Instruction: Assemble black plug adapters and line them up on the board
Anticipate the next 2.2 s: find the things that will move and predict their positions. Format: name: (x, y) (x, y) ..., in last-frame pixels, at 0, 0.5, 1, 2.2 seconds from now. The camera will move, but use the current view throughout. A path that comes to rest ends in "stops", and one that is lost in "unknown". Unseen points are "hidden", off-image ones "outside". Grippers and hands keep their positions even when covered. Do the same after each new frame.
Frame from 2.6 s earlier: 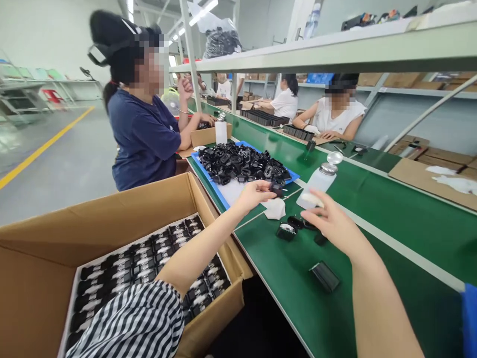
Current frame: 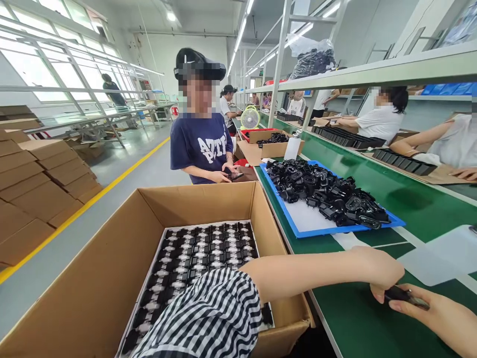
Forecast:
black plug housing with metal prongs: (402, 295) (399, 294) (403, 290) (394, 290)

